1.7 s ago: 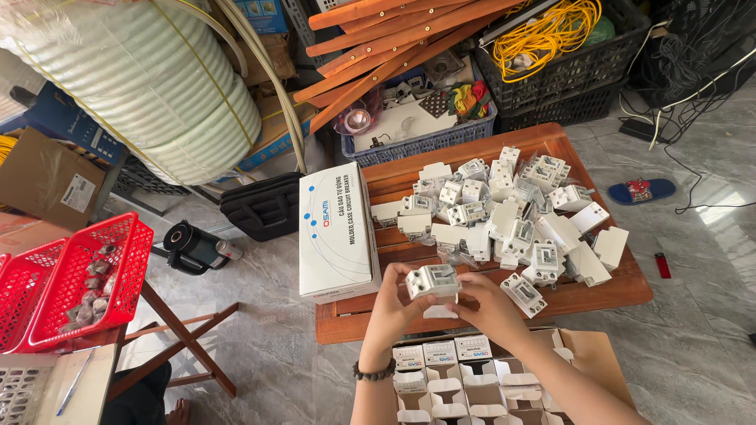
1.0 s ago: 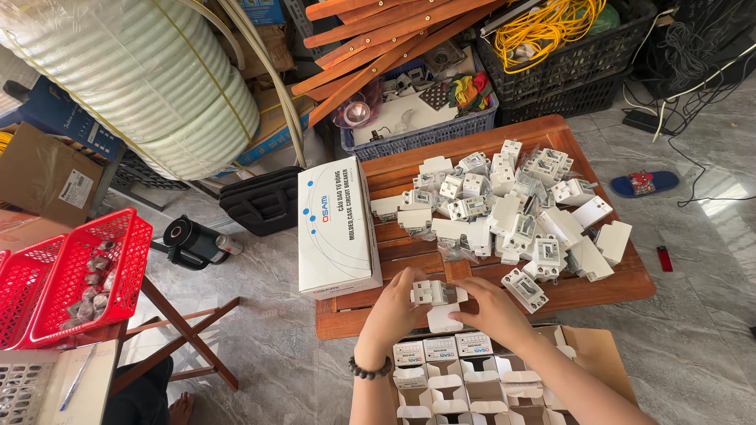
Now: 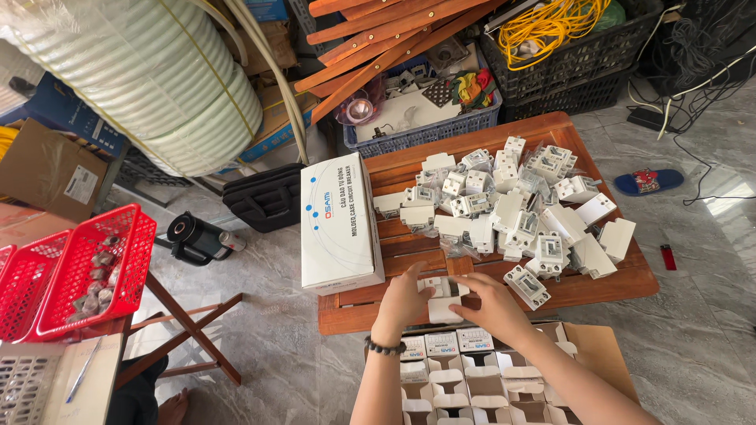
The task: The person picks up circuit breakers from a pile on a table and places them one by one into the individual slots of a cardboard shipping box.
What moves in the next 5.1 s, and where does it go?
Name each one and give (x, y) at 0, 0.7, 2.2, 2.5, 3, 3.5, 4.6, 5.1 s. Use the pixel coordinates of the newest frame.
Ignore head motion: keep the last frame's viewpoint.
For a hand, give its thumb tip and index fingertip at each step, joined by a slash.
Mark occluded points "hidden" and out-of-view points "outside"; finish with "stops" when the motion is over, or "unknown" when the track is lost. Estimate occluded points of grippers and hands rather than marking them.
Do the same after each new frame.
white circuit breaker: (435, 288) (444, 282) hidden hidden hidden hidden hidden (454, 291)
small white product box: (443, 301) (447, 285) (459, 291) (459, 291) (458, 289) (460, 288) (461, 293) (456, 304)
left hand: (431, 290)/(425, 264) (429, 280)/(427, 295) (447, 289)/(441, 288) (444, 287)/(445, 283) (453, 297)/(452, 284) (448, 273)/(451, 273) (449, 286)/(443, 281) (446, 306)/(450, 276)
right hand: (451, 307)/(451, 275) (469, 291)/(469, 292) (470, 287)/(471, 281) (468, 286)/(469, 280) (470, 296)/(468, 283) (469, 271)/(468, 266) (456, 292)/(475, 284) (461, 313)/(456, 277)

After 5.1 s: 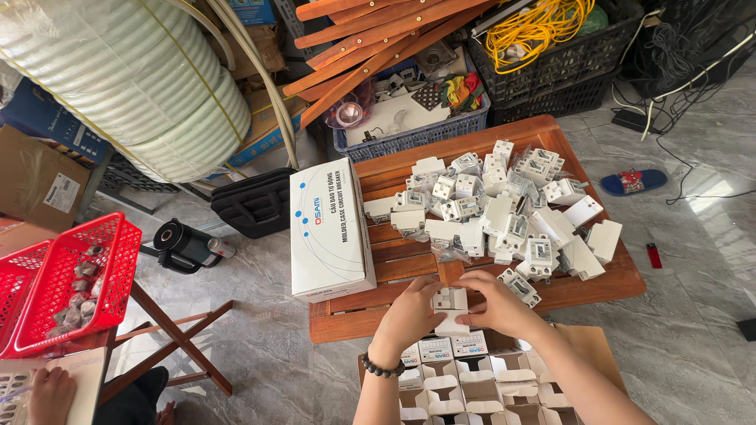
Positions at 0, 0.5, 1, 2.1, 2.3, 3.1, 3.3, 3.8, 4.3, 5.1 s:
white circuit breaker: (449, 300) (453, 304) (453, 299) (434, 272) (433, 272) (461, 285) (462, 291) (455, 295) (446, 292) (446, 294)
small white product box: (451, 313) (454, 310) (466, 311) (501, 267) (498, 272) (465, 312) (465, 311) (459, 307) (451, 301) (447, 301)
left hand: (441, 316)/(444, 284) (444, 316)/(447, 291) (455, 311)/(452, 284) (406, 283)/(407, 261) (405, 283)/(406, 260) (450, 297)/(450, 271) (451, 303)/(455, 274) (447, 305)/(456, 293) (439, 302)/(446, 290) (426, 276)/(427, 261)
right hand: (456, 322)/(450, 286) (459, 322)/(456, 290) (465, 306)/(470, 297) (494, 287)/(488, 254) (473, 288)/(478, 254) (464, 297)/(459, 282) (462, 301)/(455, 278) (457, 309)/(454, 286) (462, 306)/(459, 285) (475, 300)/(464, 276)

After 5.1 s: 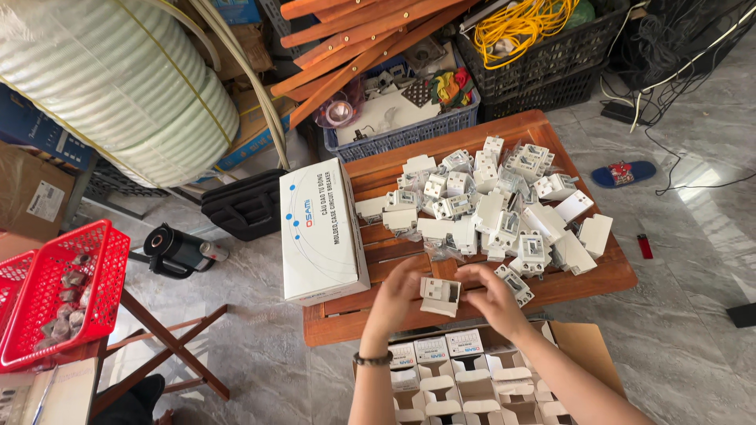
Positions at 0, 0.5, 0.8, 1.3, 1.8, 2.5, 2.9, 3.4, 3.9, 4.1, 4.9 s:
left hand: (417, 274)/(419, 258) (433, 290)/(432, 286) (416, 311)/(435, 289) (432, 279)/(435, 275) (434, 279)/(434, 279) (439, 297)/(439, 292) (439, 297)/(439, 292) (438, 287)/(439, 286) (438, 286)/(434, 273) (438, 286)/(438, 284) (447, 322)/(441, 287)
right hand: (468, 296)/(456, 271) (452, 290)/(450, 283) (463, 291)/(449, 283) (452, 289)/(444, 276) (438, 301)/(448, 278) (449, 294)/(452, 286) (448, 294)/(452, 288) (449, 278)/(447, 277) (447, 283)/(441, 278) (446, 282)/(440, 280) (452, 282)/(447, 274)

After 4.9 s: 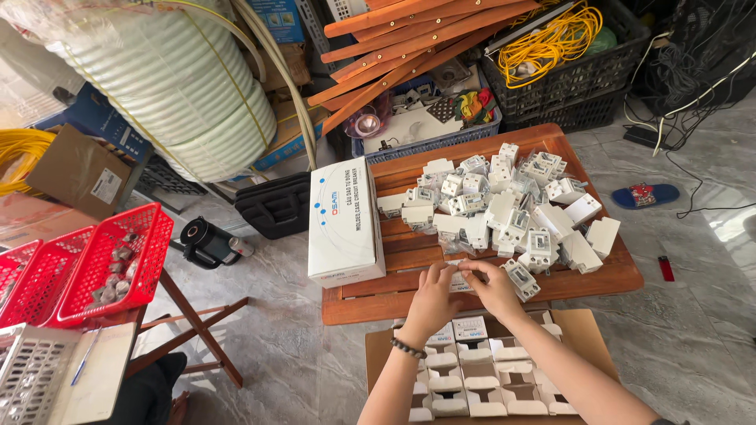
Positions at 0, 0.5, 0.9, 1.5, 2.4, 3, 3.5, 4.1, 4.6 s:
small white product box: (461, 277) (486, 287) (494, 310) (502, 321) stops
small white product box: (537, 321) (537, 321) (537, 321) (537, 321) (544, 319) (562, 309) (451, 280) stops
left hand: (457, 305)/(454, 272) (484, 301)/(470, 277) (491, 320)/(488, 285) (507, 338)/(515, 315) (520, 310)/(524, 315) (529, 297)/(536, 303) (434, 302)/(435, 304) (435, 313)/(438, 306) (432, 318)/(433, 315)
right hand: (465, 269)/(460, 261) (508, 302)/(498, 278) (528, 331)/(521, 312) (548, 346)/(549, 348) (552, 312)/(559, 320) (578, 291)/(580, 304) (467, 291)/(477, 297) (505, 241)/(512, 208) (509, 251)/(514, 208)

